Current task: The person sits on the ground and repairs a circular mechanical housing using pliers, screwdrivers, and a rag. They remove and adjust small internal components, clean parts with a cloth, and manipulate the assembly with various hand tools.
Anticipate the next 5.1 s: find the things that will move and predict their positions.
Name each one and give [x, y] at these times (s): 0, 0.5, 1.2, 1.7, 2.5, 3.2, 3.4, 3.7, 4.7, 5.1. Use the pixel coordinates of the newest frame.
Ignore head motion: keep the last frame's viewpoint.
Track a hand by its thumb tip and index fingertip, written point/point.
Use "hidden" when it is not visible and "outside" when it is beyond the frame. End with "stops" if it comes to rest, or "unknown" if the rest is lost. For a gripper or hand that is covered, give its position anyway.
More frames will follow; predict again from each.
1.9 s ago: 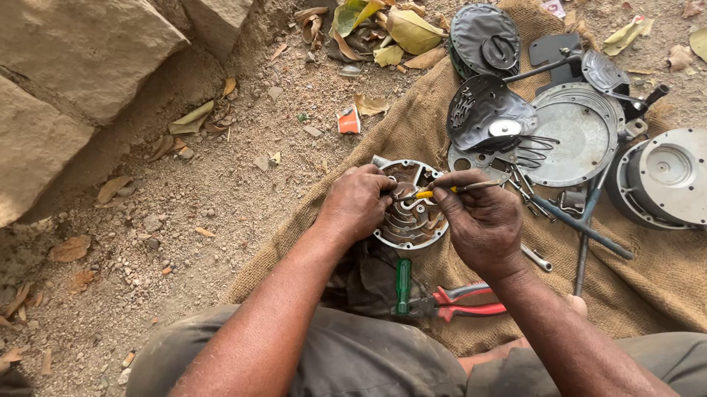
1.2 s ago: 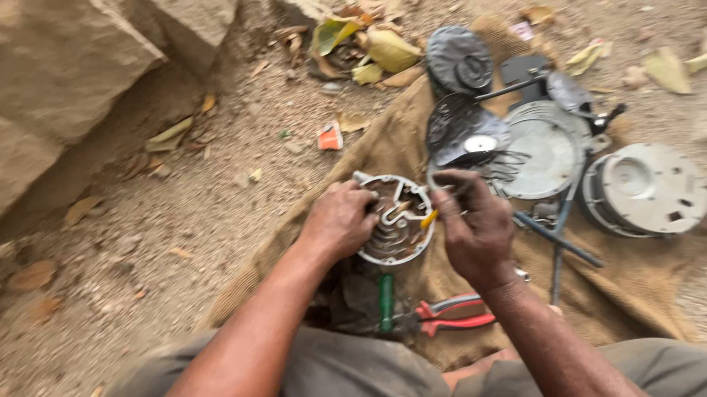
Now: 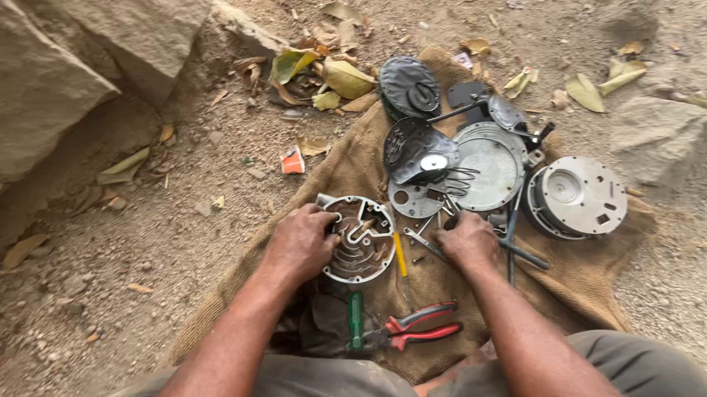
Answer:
round aluminium housing with inner channels: [356, 239] [349, 241] [343, 241] [342, 246] [341, 248] [341, 246] [345, 245] stops
slim steel punch rod: [424, 226] [417, 216] [354, 217] [334, 210] [325, 214] [301, 202] [303, 202] [312, 206] [304, 205] [310, 208]
left hand: [339, 240]/[333, 217] [332, 244]/[329, 219] [328, 245]/[326, 223] [320, 242]/[321, 225] [318, 228]/[322, 211] [307, 210]/[307, 193] [315, 205]/[315, 198] [322, 213]/[324, 210] [315, 211]/[314, 209] [323, 214]/[323, 209]
right hand: [434, 235]/[452, 232] [406, 221]/[412, 216] [342, 226]/[343, 218] [333, 222]/[327, 213] [330, 228]/[327, 219] [398, 343]/[399, 321] [396, 345]/[394, 322] [394, 341]/[392, 318] [334, 247]/[335, 234] [339, 246]/[339, 231]

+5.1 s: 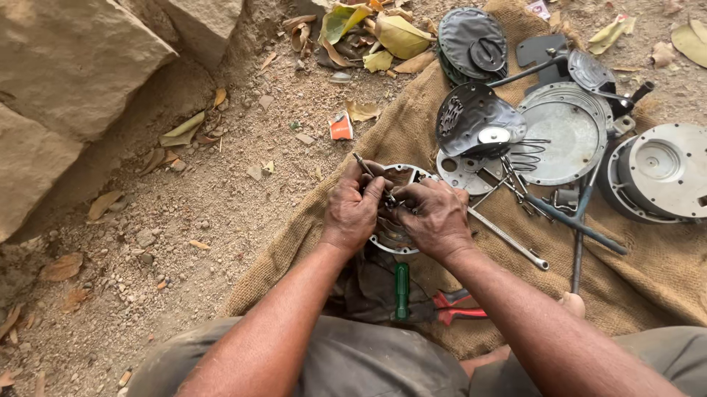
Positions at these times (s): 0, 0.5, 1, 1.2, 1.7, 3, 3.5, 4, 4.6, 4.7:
slim steel punch rod: [368, 172] [371, 171] [373, 170] [373, 170] [377, 171] [386, 170] [388, 172] [388, 176] stops
left hand: [382, 179]/[381, 174] [383, 179]/[381, 171] [383, 176]/[380, 169] [383, 177]/[380, 171] [387, 180]/[385, 173] [394, 179]/[389, 177] [398, 181]/[392, 179] [400, 185]/[395, 181] stops
right hand: [395, 214]/[397, 199] [437, 195]/[436, 188] [418, 211]/[420, 200] [397, 218]/[399, 199] [398, 217]/[398, 203] [419, 216]/[419, 201] [403, 222]/[407, 208] [422, 215]/[430, 201] [423, 229]/[427, 216] [424, 230]/[429, 217]

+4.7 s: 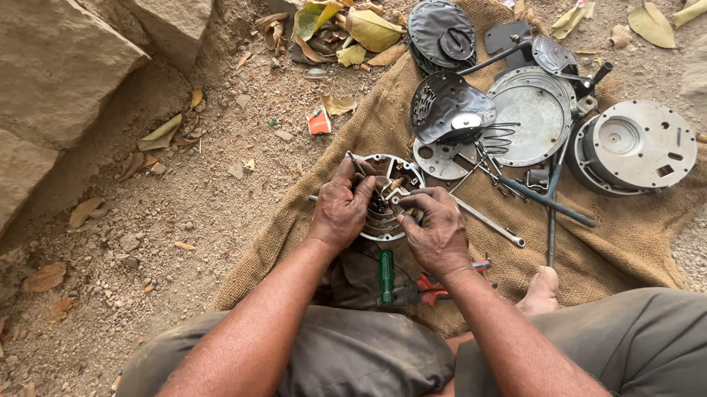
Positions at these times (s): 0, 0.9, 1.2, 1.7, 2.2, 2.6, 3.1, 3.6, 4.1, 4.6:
slim steel punch rod: [360, 171] [368, 173] [367, 173] [370, 174] [374, 174] [374, 177] [371, 174] [376, 180] [366, 169] [370, 167]
red and black pliers: [432, 290] [432, 290] [423, 285] [424, 290] [435, 272] [404, 188] [387, 148] [406, 185] [439, 200] [434, 203]
left hand: [372, 179]/[369, 172] [380, 182]/[375, 179] [380, 182]/[379, 177] [383, 184]/[379, 181] [384, 186]/[378, 187] [385, 188]/[376, 190] [382, 187]/[375, 189] [385, 187]/[376, 192] [378, 176]/[368, 186] [382, 176]/[369, 185]
right hand: [401, 218]/[404, 205] [423, 244]/[425, 241] [424, 288]/[429, 274] [426, 297]/[420, 260] [443, 283]/[428, 238] [432, 230]/[416, 155] [423, 183]/[392, 113] [423, 196]/[382, 170] [453, 230]/[445, 186] [448, 241]/[440, 192]

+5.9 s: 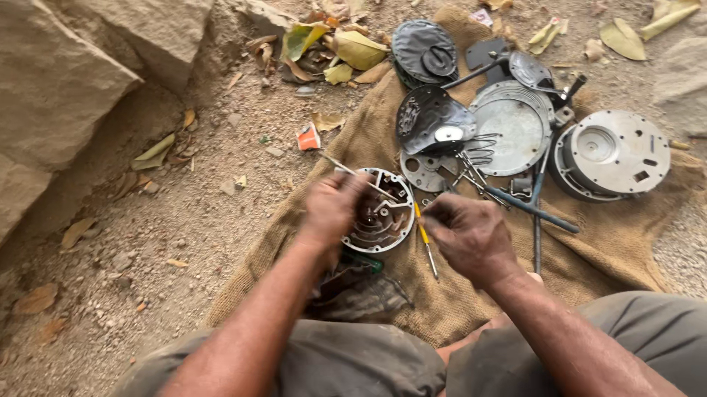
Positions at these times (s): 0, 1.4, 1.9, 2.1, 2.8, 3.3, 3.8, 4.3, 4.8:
slim steel punch rod: [351, 173] [369, 188] [368, 183] [371, 189] [373, 189] [365, 178] [361, 180] [367, 185] [370, 189]
red and black pliers: hidden [455, 212] [457, 207] [458, 218] [390, 168] [438, 187] [439, 197] [431, 203] [430, 202]
left hand: [365, 171]/[370, 184] [377, 190]/[368, 203] [380, 190]/[365, 201] [383, 193]/[365, 205] [383, 195]/[368, 205] [379, 191]/[367, 197] [375, 187]/[371, 192] [378, 193]/[378, 193] [382, 197]/[380, 197]
right hand: [423, 217]/[426, 220] [434, 236]/[445, 219] [464, 245]/[462, 211] [468, 249]/[476, 199] [417, 204]/[389, 147] [454, 224]/[447, 173] [457, 240]/[449, 185] [445, 240]/[440, 193] [441, 236]/[438, 187]

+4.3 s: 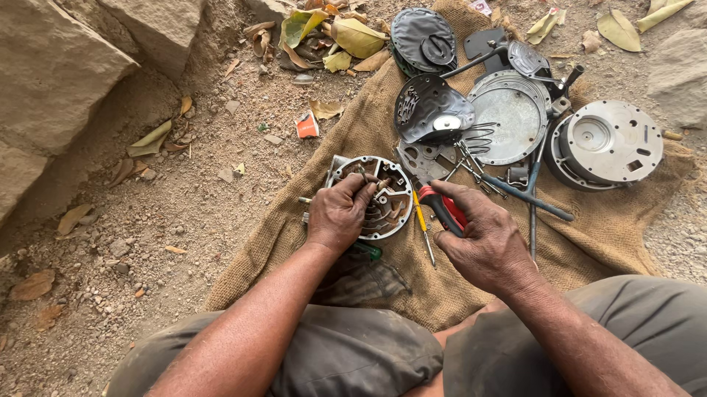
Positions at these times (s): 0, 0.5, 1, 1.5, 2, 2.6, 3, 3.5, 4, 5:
slim steel punch rod: [363, 176] [366, 180] [369, 183] [365, 182] [371, 184] [363, 185] [375, 184] [363, 162] [358, 166] [345, 158]
red and black pliers: [428, 193] [426, 192] [424, 180] [435, 171] [422, 172] [437, 168] [454, 193] [469, 207] stops
left hand: [374, 185]/[374, 185] [378, 189]/[376, 189] [377, 192]/[370, 197] [376, 188]/[373, 190] [380, 192]/[367, 200] [363, 177]/[360, 179] [379, 206]/[361, 184] [369, 182]/[367, 178] [371, 172]/[371, 176] [351, 174]/[350, 175]
right hand: [441, 231]/[436, 184] [437, 227]/[434, 178] [436, 222]/[426, 172] [435, 208]/[438, 160] [435, 219]/[428, 165] [450, 209]/[447, 157] [457, 226]/[453, 192] [424, 220]/[419, 213] [427, 212]/[423, 205] [389, 181]/[391, 184]

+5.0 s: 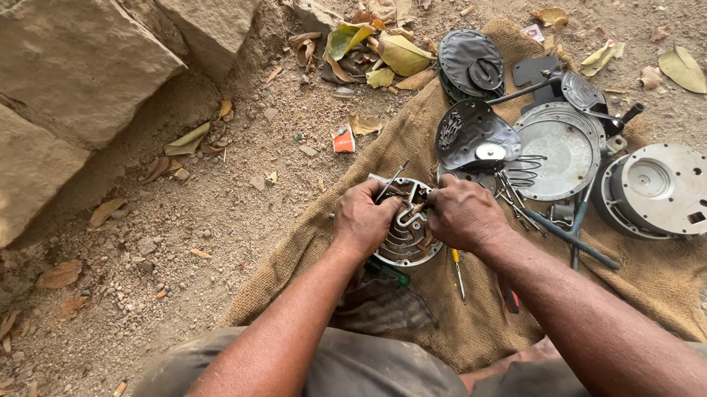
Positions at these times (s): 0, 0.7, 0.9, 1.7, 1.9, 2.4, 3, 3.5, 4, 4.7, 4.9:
round aluminium housing with inner channels: [404, 223] [406, 222] [401, 221] [405, 221] [396, 210] [378, 193] [393, 175] [405, 204] [406, 196] stops
slim steel punch rod: [391, 182] [391, 193] [424, 235] [361, 193] [352, 182] [357, 155] hidden hidden hidden hidden hidden
tiny metal valve piece: hidden hidden hidden hidden hidden hidden [433, 205] [536, 167] [509, 218] [474, 218] [470, 224]
left hand: [395, 199]/[394, 199] [400, 206]/[395, 201] [427, 251]/[414, 242] [367, 207]/[358, 205] [352, 200]/[350, 200] [387, 163]/[367, 163] [419, 200]/[383, 170] [439, 245]/[437, 196] [496, 226]/[507, 201] [465, 214]/[467, 221] [465, 213]/[462, 224]
right hand: [432, 209]/[433, 211] [465, 199]/[463, 195] [456, 209]/[456, 205] [447, 240]/[444, 215] [449, 222]/[452, 196] [455, 177]/[422, 168] [435, 217]/[433, 203] [550, 172]/[545, 162] [523, 224]/[508, 210] [487, 239]/[481, 217] [472, 243]/[476, 214]

